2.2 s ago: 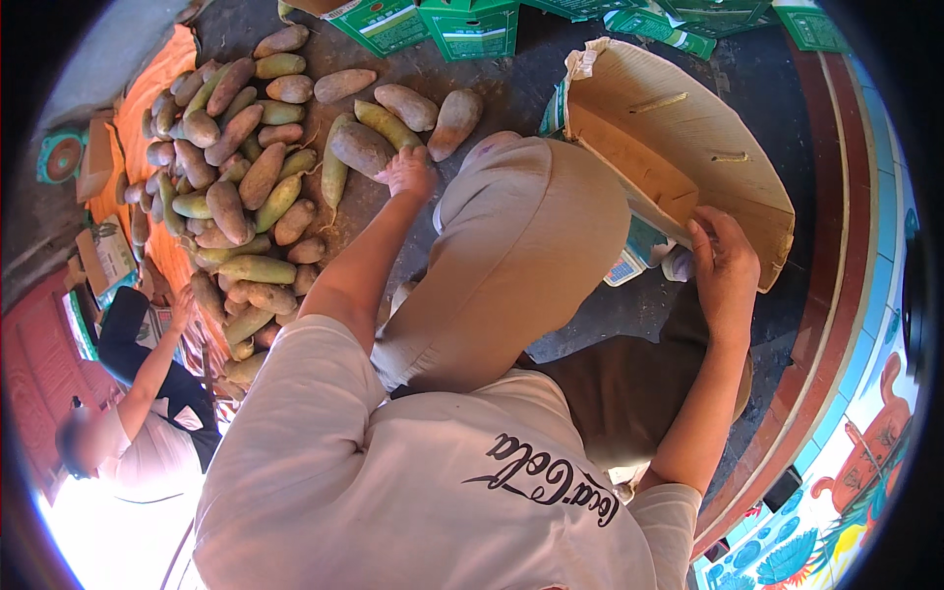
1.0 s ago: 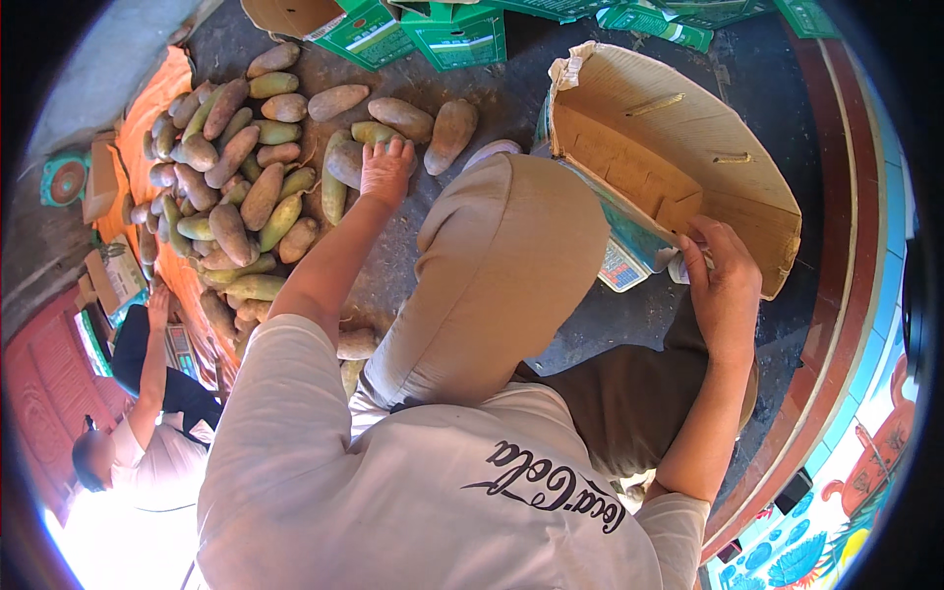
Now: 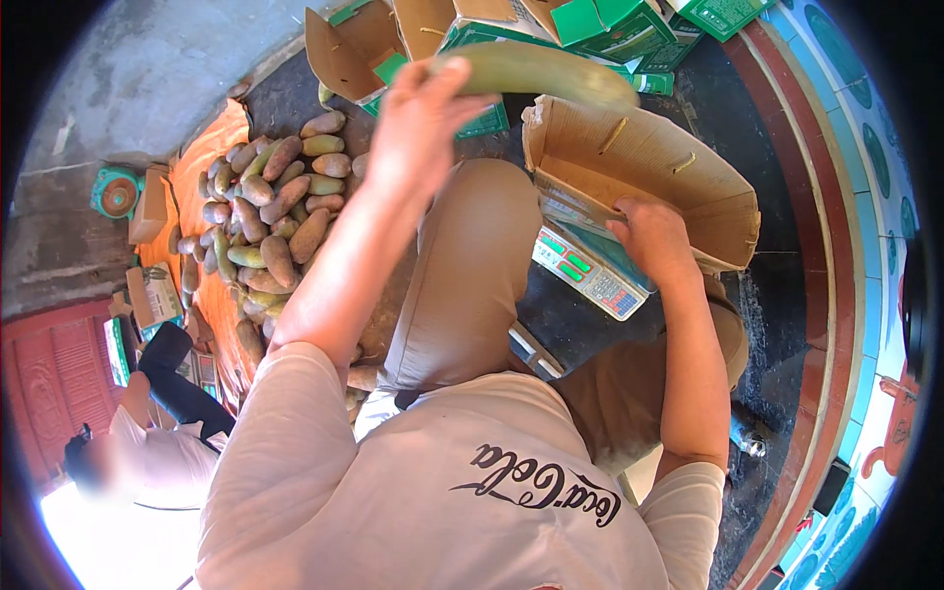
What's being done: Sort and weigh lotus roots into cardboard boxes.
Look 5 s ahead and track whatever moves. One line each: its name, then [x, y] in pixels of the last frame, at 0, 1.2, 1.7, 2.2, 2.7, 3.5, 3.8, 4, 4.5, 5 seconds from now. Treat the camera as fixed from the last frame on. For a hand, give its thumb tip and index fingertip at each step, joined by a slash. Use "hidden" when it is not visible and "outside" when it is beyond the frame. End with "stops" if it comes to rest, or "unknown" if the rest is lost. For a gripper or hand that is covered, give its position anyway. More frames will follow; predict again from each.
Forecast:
long green root vegetable: [538, 74] [586, 193] stops
large purplish-brown root with pink tip: [397, 194] [397, 194] [397, 194] [414, 198] [418, 205] [418, 236] [414, 257] [407, 247] [385, 219] [489, 77]
left hand: [465, 64]/[466, 65] [507, 89]/[521, 75] [388, 210]/[384, 206] [404, 194]/[382, 182] [411, 190]/[388, 184] [422, 249]/[392, 232] [428, 257]/[411, 265] [426, 254]/[404, 259] [388, 233]/[363, 225] [447, 107]/[429, 71]
right hand: [618, 225]/[627, 212] [611, 229]/[619, 218] [613, 232]/[621, 225] [616, 244]/[621, 227] [620, 250]/[622, 224] [618, 244]/[622, 226] [616, 240]/[620, 222] [613, 238]/[620, 223] [599, 233]/[608, 222] [601, 221]/[597, 216]

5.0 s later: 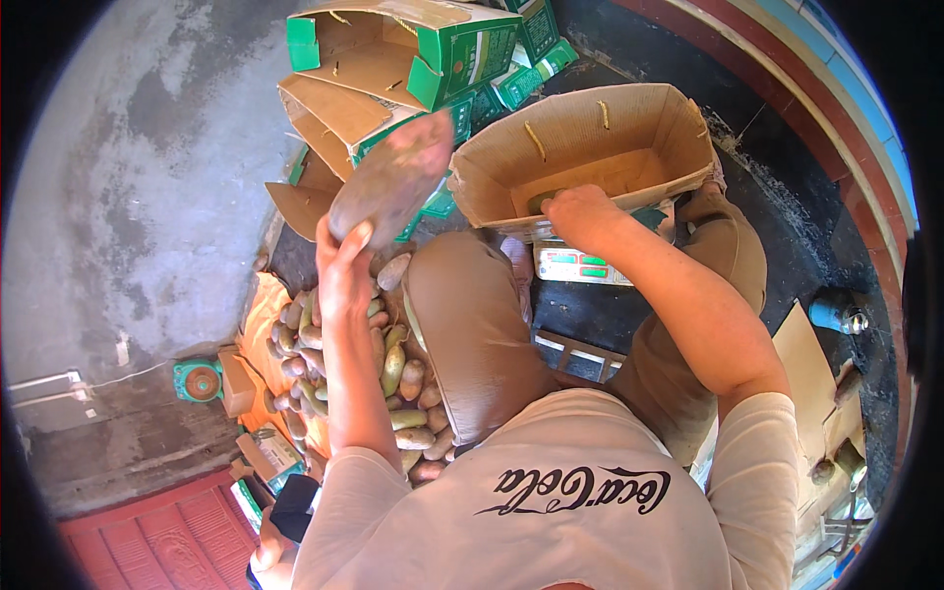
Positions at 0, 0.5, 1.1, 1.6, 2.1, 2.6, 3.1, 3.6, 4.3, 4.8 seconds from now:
large purplish-brown root with pink tip: [392, 180] [607, 158] [603, 166] stops
tapered brown root vegetable: [462, 253] [462, 253] [462, 253] [462, 253] [462, 253] [468, 257] [479, 253] [467, 265] [448, 170] hidden
left hand: [370, 227]/[351, 205] [604, 169]/[576, 134] [430, 166]/[433, 149] [461, 368]/[459, 367] [500, 353]/[495, 348] [496, 286]/[475, 281] [509, 276]/[484, 279] [480, 279]/[492, 283] [428, 196]/[433, 185] [411, 230]/[414, 220]
right hand: [566, 221]/[562, 218] [567, 221]/[564, 218] [579, 206]/[580, 203] [580, 210]/[580, 197] [584, 210]/[583, 198] [587, 217]/[583, 204] [588, 221]/[582, 207] [584, 221]/[581, 209] [576, 216]/[571, 212] [573, 225]/[572, 216]

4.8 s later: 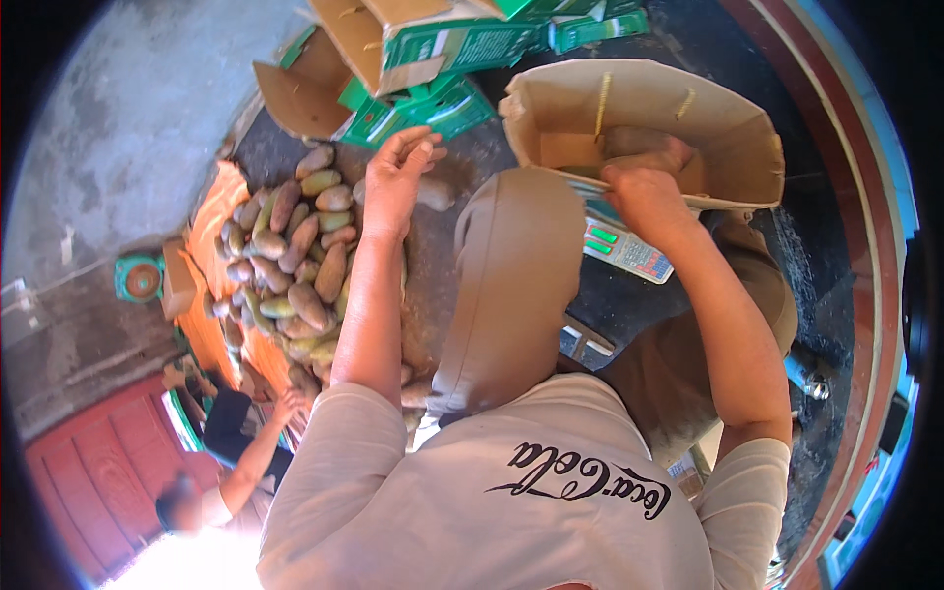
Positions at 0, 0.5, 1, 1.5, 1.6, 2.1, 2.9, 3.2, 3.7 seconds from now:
oblong brown root vegetable: hidden [429, 392] [429, 392] [429, 392] [429, 392] [442, 404] [429, 379] [392, 235] [553, 115]
left hand: [430, 145]/[434, 134] [427, 338]/[422, 330] [443, 399]/[438, 378] [426, 408]/[413, 387] [420, 414]/[399, 391] [439, 426]/[423, 404] [435, 373]/[427, 372] [399, 260]/[385, 264] [513, 118]/[500, 83]
right hand: [615, 198]/[616, 189] [629, 186]/[625, 170] [636, 183]/[627, 169] [642, 187]/[630, 169] [637, 187]/[624, 168] [643, 188]/[631, 167] [618, 196]/[621, 183] [619, 199]/[619, 190] [610, 195]/[607, 186]

